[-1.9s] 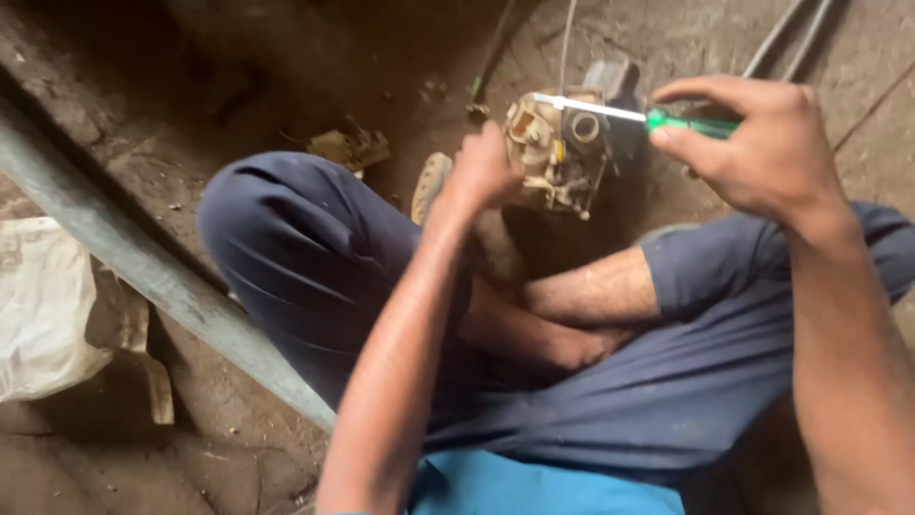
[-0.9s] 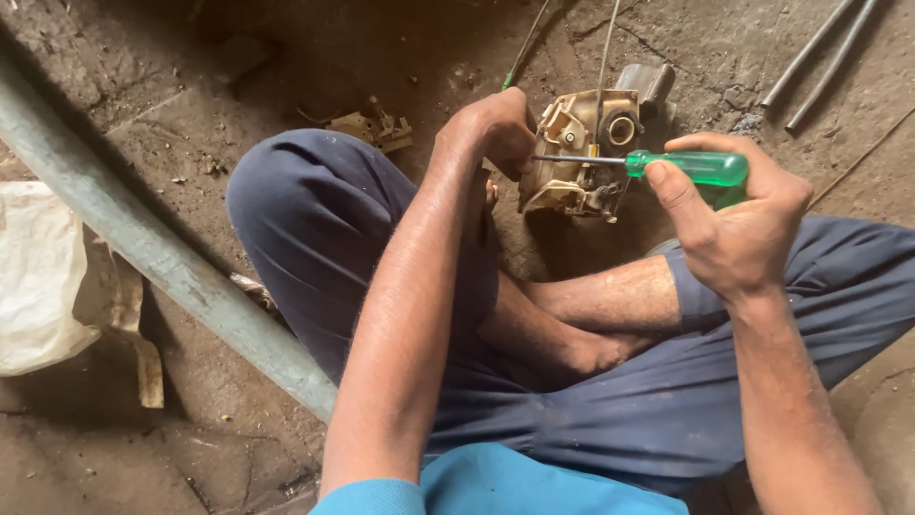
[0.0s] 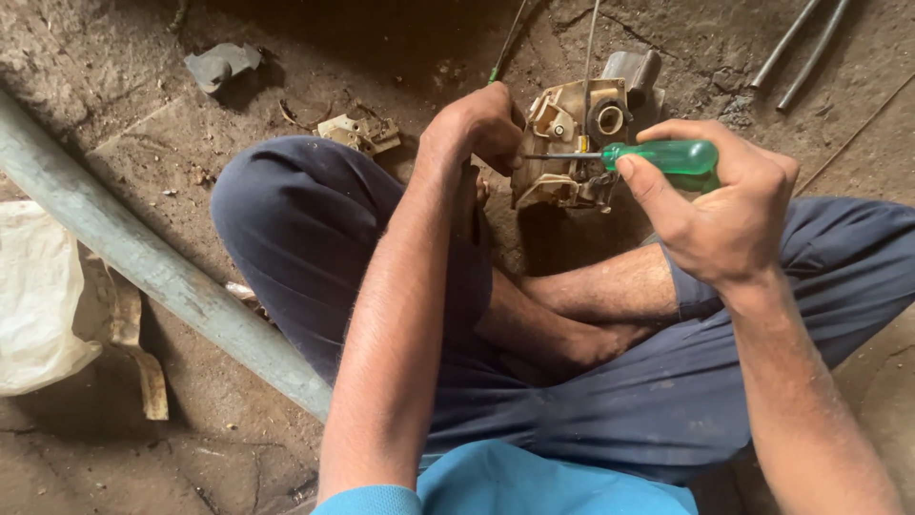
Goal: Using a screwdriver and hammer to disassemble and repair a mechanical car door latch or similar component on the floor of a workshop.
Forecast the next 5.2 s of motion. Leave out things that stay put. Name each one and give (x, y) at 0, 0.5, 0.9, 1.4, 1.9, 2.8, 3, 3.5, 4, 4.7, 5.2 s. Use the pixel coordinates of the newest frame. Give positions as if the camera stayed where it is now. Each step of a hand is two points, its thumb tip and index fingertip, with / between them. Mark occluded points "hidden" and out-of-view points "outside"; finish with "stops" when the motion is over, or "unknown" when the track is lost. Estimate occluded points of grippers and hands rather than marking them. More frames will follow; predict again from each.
green-handled screwdriver: (612, 157) (617, 160) (606, 168) (594, 85) (583, 71) (560, 115) (574, 110) hidden hidden (535, 76) (534, 88)
beige car door latch with cables: (570, 147) (576, 143) (578, 146) (571, 141) (596, 129) (596, 137) (602, 143) (607, 139) (597, 151) (579, 123) (577, 137)
left hand: (519, 154)/(519, 146) (519, 150)/(520, 147) (515, 157)/(517, 157) (518, 131)/(514, 127) (579, 152)/(561, 131) (571, 121)/(569, 118) (578, 125)/(568, 112) (578, 132)/(567, 118) (581, 145)/(555, 135) (562, 125)/(541, 104) (565, 132)/(544, 118)
right hand: (627, 155)/(647, 143) (642, 171)/(646, 152) (627, 179)/(631, 159) (626, 76)/(615, 42) (595, 61)/(657, 51) (609, 120)/(648, 98) (628, 114)/(653, 87) (626, 102)/(650, 83) (638, 99)/(657, 89) (581, 47)/(601, 42) (544, 75)/(561, 62)

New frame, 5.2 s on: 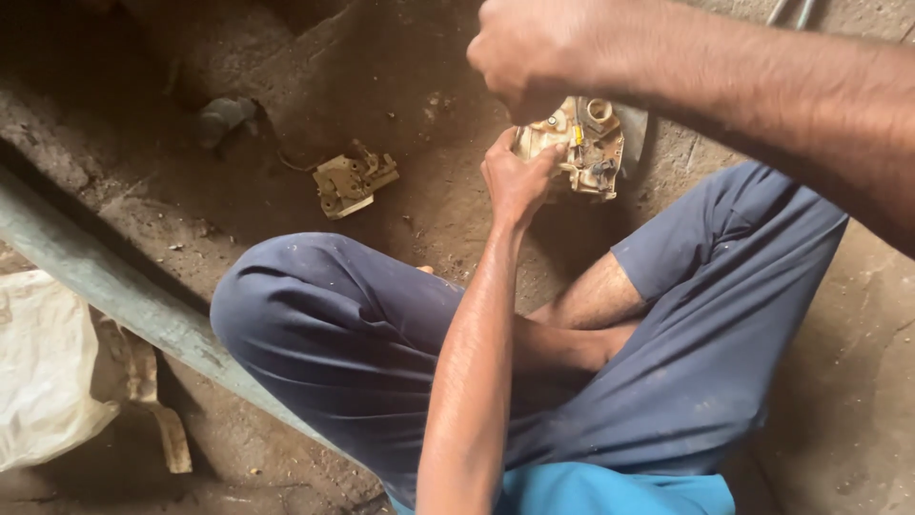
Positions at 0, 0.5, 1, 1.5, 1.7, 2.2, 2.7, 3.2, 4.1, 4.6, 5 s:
beige car door latch with cables: (572, 147) (570, 142) (568, 154) (574, 172) (567, 165) (562, 150) (564, 152) (567, 156) (561, 154) (569, 153) (567, 147)
left hand: (560, 144)/(538, 132) (555, 147)/(537, 135) (550, 152)/(532, 138) (553, 153)/(536, 145) (551, 154)/(536, 134) (547, 146)/(532, 137) (550, 146)/(532, 134) (550, 147)/(528, 129) (527, 144)/(507, 132) (508, 148)/(504, 134) (507, 152)/(504, 136)
right hand: (531, 101)/(546, 87) (554, 89)/(577, 76) (556, 109)/(564, 72) (533, 110)/(531, 91) (517, 112)/(529, 92) (521, 83)/(535, 74) (547, 109)/(569, 72) (535, 95)/(540, 81) (530, 91)/(543, 72) (530, 122)/(538, 74) (529, 107)/(527, 68)

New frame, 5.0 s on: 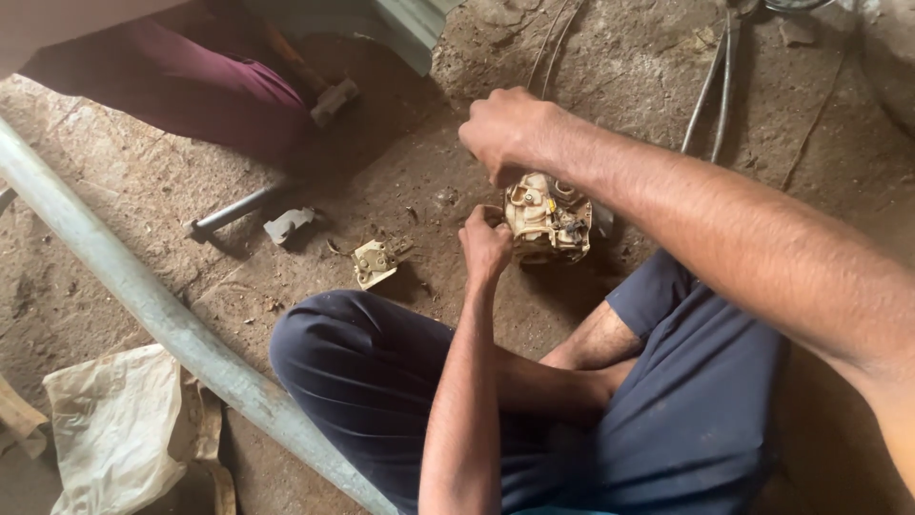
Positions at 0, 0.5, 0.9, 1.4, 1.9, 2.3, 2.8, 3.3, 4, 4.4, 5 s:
green-handled screwdriver: hidden (501, 199) (500, 201) (554, 154) (604, 196) (611, 185) (544, 159) (526, 166) (514, 172) (503, 176) (484, 186)
beige car door latch with cables: (548, 216) (546, 215) (545, 217) (541, 217) (534, 214) (534, 214) (519, 218) (517, 213) (511, 210) (511, 210) (504, 224)
left hand: (501, 224)/(499, 213) (498, 219)/(500, 210) (498, 219)/(499, 210) (495, 219)/(491, 221) (447, 217)/(437, 215) (477, 222)/(453, 212) (509, 235)/(493, 232) (506, 229)/(492, 224) stops
right hand: (500, 185)/(497, 159) (511, 182)/(523, 157) (504, 173)/(527, 162) (564, 156)/(549, 150) (606, 209)/(604, 185) (625, 173)/(628, 150) (589, 113)/(546, 158) (590, 114)/(546, 167) (560, 122)/(525, 176) (542, 138)/(509, 182) (498, 168)/(483, 200)

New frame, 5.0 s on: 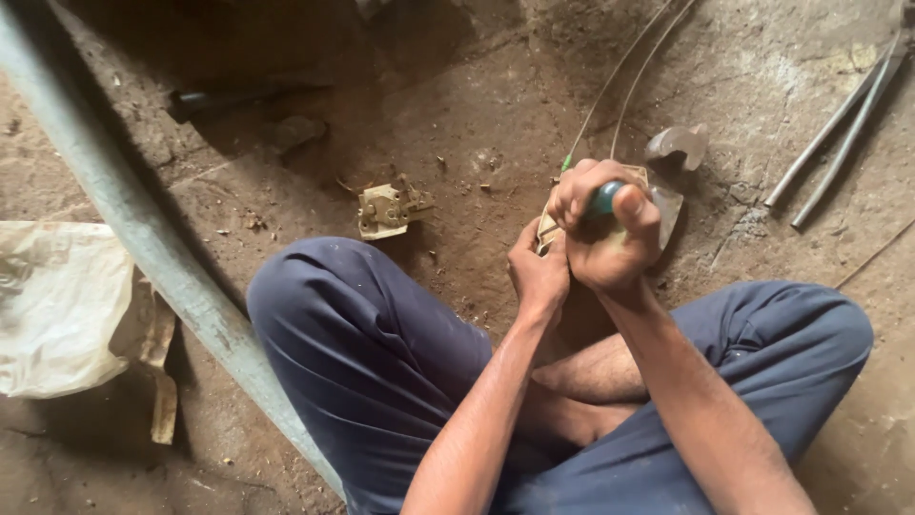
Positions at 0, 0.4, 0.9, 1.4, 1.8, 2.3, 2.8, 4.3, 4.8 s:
green-handled screwdriver: (600, 203) (581, 197) (579, 200) (556, 221) (553, 202) (567, 200) hidden (571, 169) (557, 198)
beige car door latch with cables: (565, 222) (566, 228) (564, 229) (560, 238) (566, 226) (562, 227) (602, 212) (572, 206) (584, 205)
right hand: (637, 192)/(585, 216) (614, 164)/(578, 182) (602, 159)/(577, 176) (583, 163)/(579, 207) (564, 143)/(545, 170) (593, 137)/(568, 165) (507, 191)/(509, 217) (595, 96)/(574, 127) (564, 111)/(563, 154)

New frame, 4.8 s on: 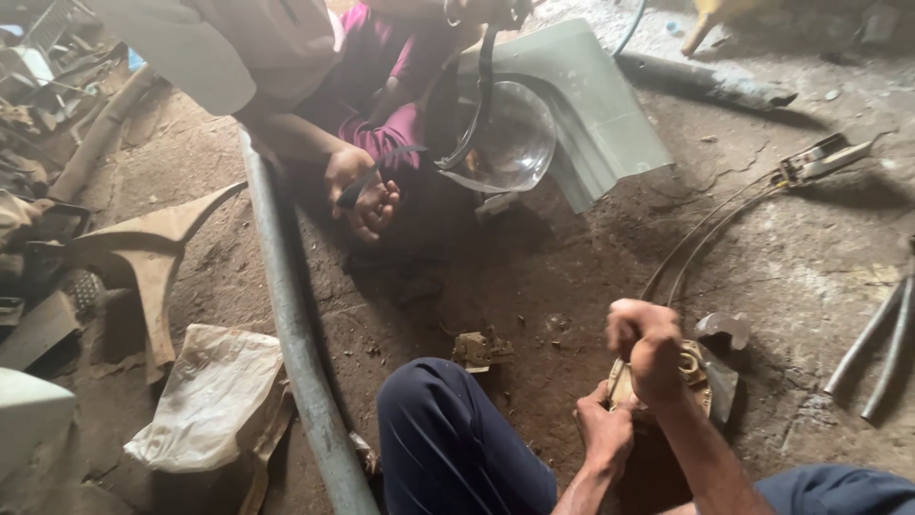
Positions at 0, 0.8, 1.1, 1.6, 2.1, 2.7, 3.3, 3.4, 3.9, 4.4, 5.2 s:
green-handled screwdriver: (623, 363) (621, 348) (622, 357) (628, 356) (636, 364) (622, 365) (622, 379) (601, 376) (597, 383) (603, 391) hidden
beige car door latch with cables: (650, 382) (644, 385) (647, 393) (647, 393) (663, 396) (655, 389) (673, 409) (645, 401) (647, 405) (656, 411) (639, 398)
left hand: (631, 397)/(628, 379) (625, 397)/(621, 384) (623, 394)/(618, 382) (620, 394)/(604, 386) (644, 398)/(614, 414) (639, 400)/(607, 404) (641, 410)/(606, 407) (627, 397)/(592, 405) (628, 399)/(593, 405) (636, 406)/(595, 405) (627, 397)/(594, 396)
right hand: (632, 301)/(630, 330) (631, 299)/(616, 321) (624, 305)/(645, 341) (635, 305)/(621, 323) (623, 345)/(654, 354) (623, 358)/(647, 361) (629, 365)/(626, 346) (617, 357)/(618, 350) (596, 371)/(611, 360) (615, 378)/(625, 372) (631, 381)/(634, 373)

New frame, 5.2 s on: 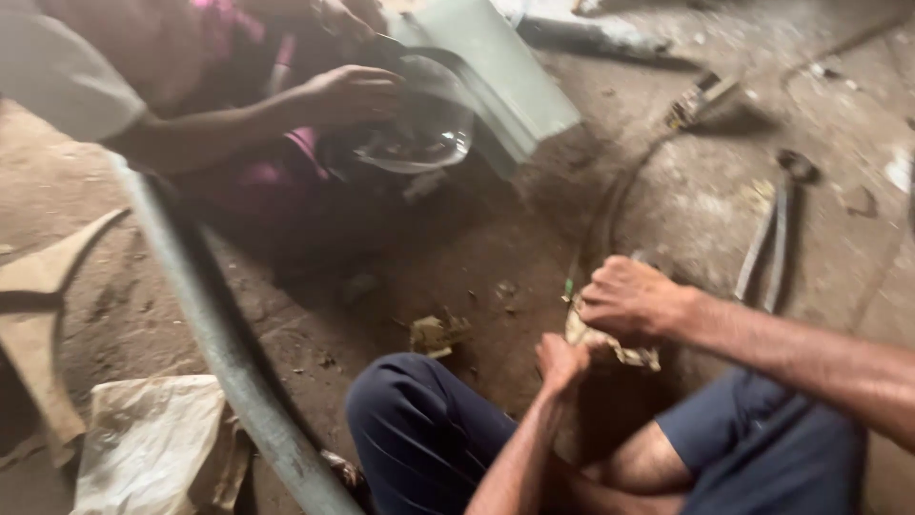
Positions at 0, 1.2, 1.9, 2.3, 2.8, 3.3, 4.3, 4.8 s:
green-handled screwdriver: hidden (606, 329) (601, 333) (593, 332) (602, 338) (608, 335) (670, 376) (672, 373)
beige car door latch with cables: (612, 338) (636, 341) (641, 353) (645, 355) (646, 360) (649, 361) (606, 322) (602, 322)
left hand: (602, 340)/(572, 347) (605, 359)/(596, 340) (605, 353)/(606, 341) (605, 359)/(609, 348) (610, 358)/(610, 350) (613, 364)/(611, 351) (577, 351)/(571, 319) (605, 334)/(593, 305)
right hand: (608, 324)/(609, 316) (612, 319)/(618, 303) (615, 335)/(626, 317) (608, 325)/(618, 314) (645, 319)/(655, 320) (627, 320)/(633, 315) (682, 389)/(664, 370) (685, 381)/(665, 369)

